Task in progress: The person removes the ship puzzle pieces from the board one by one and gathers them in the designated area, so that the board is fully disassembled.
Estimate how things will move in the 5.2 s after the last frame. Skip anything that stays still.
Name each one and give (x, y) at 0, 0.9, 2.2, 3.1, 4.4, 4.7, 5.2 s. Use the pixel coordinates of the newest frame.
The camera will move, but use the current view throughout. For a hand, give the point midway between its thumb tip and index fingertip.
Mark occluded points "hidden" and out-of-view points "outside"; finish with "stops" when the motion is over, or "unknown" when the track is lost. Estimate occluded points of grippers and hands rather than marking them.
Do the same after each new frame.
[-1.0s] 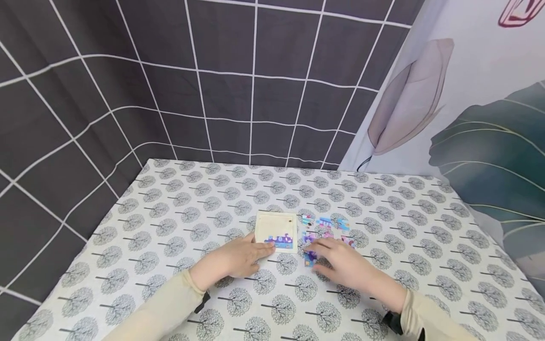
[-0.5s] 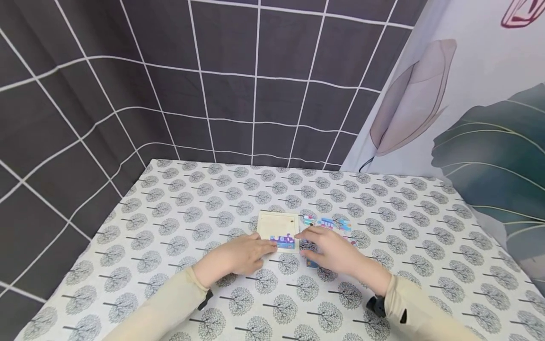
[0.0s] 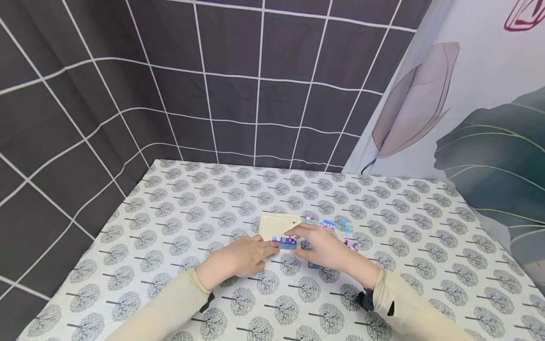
purple and blue ship hull edge puzzle piece: (279, 242) (280, 241) (280, 242) (279, 240) (290, 241) (291, 244) (304, 249)
right hand: (291, 245) (284, 245) (284, 246) (284, 244) (296, 242) (298, 245) (310, 249)

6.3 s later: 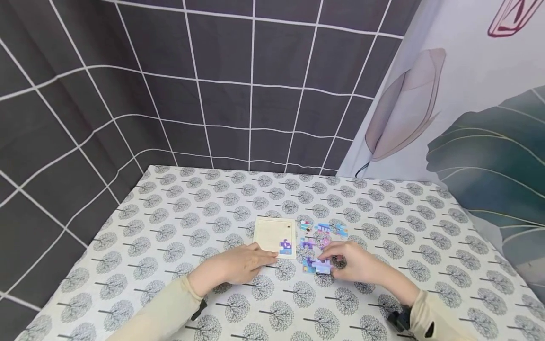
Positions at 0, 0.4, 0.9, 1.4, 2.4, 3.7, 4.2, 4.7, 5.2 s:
right hand: (330, 268) (336, 269) (340, 269) (338, 270) (340, 267) (307, 238) (292, 239) (286, 246) (285, 247)

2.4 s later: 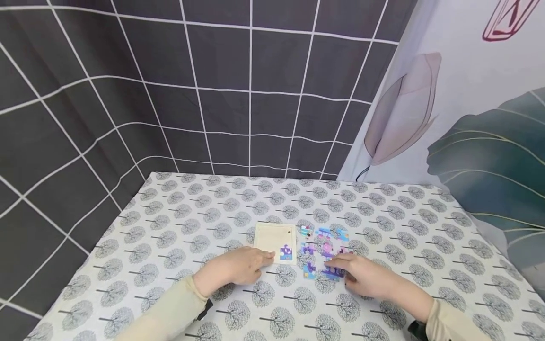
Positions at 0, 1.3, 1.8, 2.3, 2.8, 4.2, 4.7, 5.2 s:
right hand: (341, 272) (307, 243) (292, 244) (286, 252) (286, 252) (286, 255) stops

